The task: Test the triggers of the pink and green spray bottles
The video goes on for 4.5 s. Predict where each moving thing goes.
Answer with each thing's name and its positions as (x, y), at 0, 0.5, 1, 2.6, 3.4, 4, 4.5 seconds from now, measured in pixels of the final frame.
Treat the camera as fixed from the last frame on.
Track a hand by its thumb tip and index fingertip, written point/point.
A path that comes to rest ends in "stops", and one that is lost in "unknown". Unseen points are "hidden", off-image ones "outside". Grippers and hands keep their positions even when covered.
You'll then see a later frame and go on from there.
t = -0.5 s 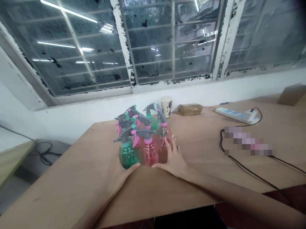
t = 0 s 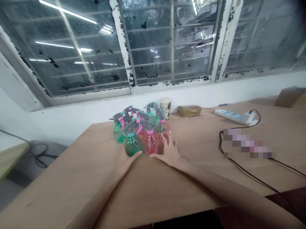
pink spray bottle: (152, 141) (151, 137) (151, 135) (185, 151) (198, 140) stops
green spray bottle: (133, 143) (134, 137) (134, 138) (137, 135) stops
left hand: (140, 150)/(128, 138) (139, 144)/(128, 135) (131, 142)/(123, 136) unknown
right hand: (151, 156)/(162, 134) (151, 149)/(163, 130) (147, 138)/(156, 128) (179, 139)/(172, 132) (192, 124)/(189, 119) (193, 124)/(189, 120) (192, 122)/(192, 123)

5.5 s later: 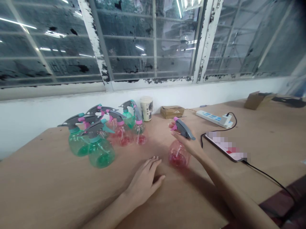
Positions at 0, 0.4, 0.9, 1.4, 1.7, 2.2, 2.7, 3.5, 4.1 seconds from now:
right hand: (172, 132)/(172, 121) (172, 132)/(171, 125) (172, 132)/(171, 125) (172, 133)/(172, 121) (172, 132)/(172, 120) (171, 132)/(170, 124) (173, 131)/(175, 135) (170, 132)/(172, 120) (171, 133)/(171, 120)

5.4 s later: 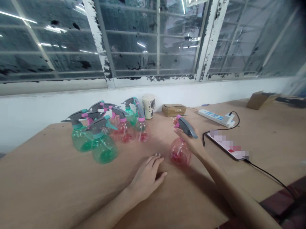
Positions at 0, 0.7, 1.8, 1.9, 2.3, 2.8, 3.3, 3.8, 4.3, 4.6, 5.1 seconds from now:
pink spray bottle: (181, 148) (168, 142) (171, 155) (171, 155) (165, 151) (166, 151) (169, 153) (169, 151) stops
left hand: (164, 173)/(164, 161) (164, 175)/(164, 161) (159, 170)/(159, 161) (159, 170)/(158, 161) (158, 170)/(156, 160) stops
right hand: (176, 129)/(176, 117) (162, 124)/(162, 121) (163, 140)/(160, 127) (162, 140)/(160, 127) (156, 136)/(155, 126) (158, 136)/(158, 129) (159, 135)/(162, 136) (161, 136)/(160, 121) (160, 136)/(160, 126) (160, 134)/(162, 131) (162, 132)/(163, 129)

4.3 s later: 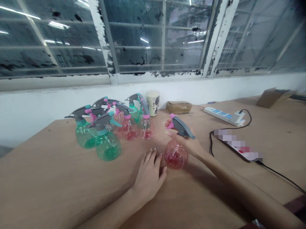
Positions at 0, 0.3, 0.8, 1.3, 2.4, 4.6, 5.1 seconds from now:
pink spray bottle: (176, 149) (176, 150) (178, 149) (178, 149) (178, 148) hidden (177, 118)
right hand: (167, 133)/(166, 123) (167, 132)/(168, 128) (169, 130)/(170, 126) (169, 131)/(171, 116) (168, 131)/(169, 126) unknown

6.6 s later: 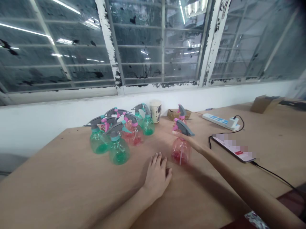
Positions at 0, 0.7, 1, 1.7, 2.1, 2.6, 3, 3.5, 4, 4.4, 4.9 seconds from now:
pink spray bottle: hidden (185, 146) (185, 147) (185, 148) (189, 151) stops

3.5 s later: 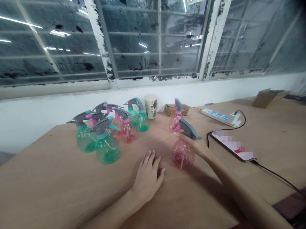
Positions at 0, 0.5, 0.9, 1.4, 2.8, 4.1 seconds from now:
right hand: (175, 133)/(174, 125) (176, 134)/(174, 126) (176, 134)/(174, 129) (176, 134)/(175, 131) (177, 132)/(176, 126) (176, 134)/(182, 139)

